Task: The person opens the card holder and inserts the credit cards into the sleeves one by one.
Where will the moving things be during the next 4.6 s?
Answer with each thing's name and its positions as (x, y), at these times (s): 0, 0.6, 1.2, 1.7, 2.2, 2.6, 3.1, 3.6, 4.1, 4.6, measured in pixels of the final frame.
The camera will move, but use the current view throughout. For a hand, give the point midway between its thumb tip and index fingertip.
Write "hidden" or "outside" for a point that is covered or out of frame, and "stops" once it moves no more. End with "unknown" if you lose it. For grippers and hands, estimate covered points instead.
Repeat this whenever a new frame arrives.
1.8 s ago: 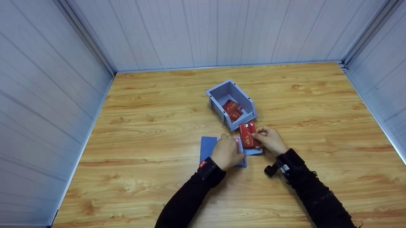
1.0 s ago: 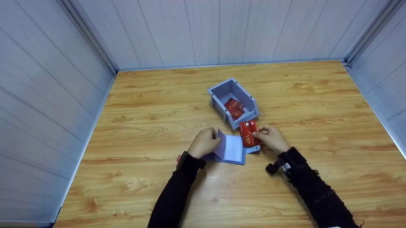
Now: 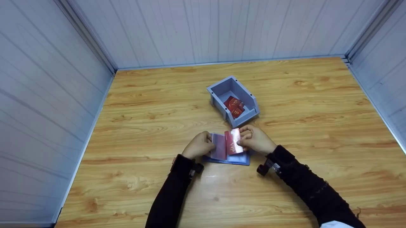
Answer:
red VIP card: (235, 142) (236, 145) (234, 146) (230, 146) (227, 146) (225, 146) (222, 146) stops
right hand: (237, 136) (237, 139) (235, 140) (232, 140) (231, 140) (231, 141) (230, 142) (228, 144) (231, 141) (237, 144)

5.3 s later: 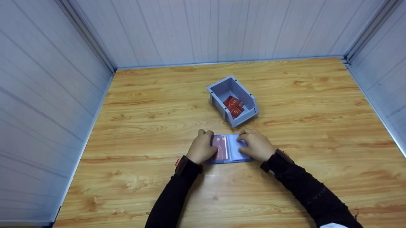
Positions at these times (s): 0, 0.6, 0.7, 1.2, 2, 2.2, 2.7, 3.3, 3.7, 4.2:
left hand: (213, 140) (221, 147) stops
right hand: (236, 144) (236, 143) (237, 138) (238, 101) (223, 101) (224, 104) (225, 105) (226, 104) (226, 101) (229, 105)

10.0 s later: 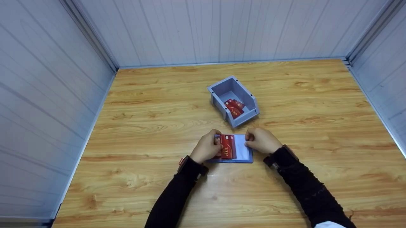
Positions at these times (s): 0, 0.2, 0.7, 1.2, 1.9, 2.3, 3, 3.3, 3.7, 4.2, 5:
red VIP card: (228, 146) (229, 146) (233, 147) (237, 147) stops
left hand: (219, 140) (220, 139) (223, 139) (227, 139) (228, 140) (227, 145) (225, 147) stops
right hand: (244, 142) (245, 142) (245, 142) (245, 142) (245, 142) (245, 142) (245, 115) (237, 104) (233, 110) stops

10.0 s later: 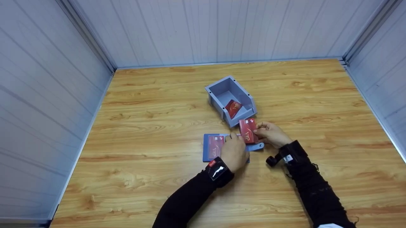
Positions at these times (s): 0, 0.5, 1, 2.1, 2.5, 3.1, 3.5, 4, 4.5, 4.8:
red VIP card: (239, 143) (240, 141) (232, 139) (218, 146) stops
red VIP card: (249, 131) (249, 130) (249, 130) (249, 131) (248, 127) (235, 134) (234, 139) (233, 145) (231, 146) (229, 146)
left hand: (239, 144) (239, 143) (231, 137) (211, 135) stops
right hand: (253, 130) (254, 129) (253, 130) (253, 130) (251, 127) (239, 132) (238, 136) (235, 138) (233, 139) (231, 140)

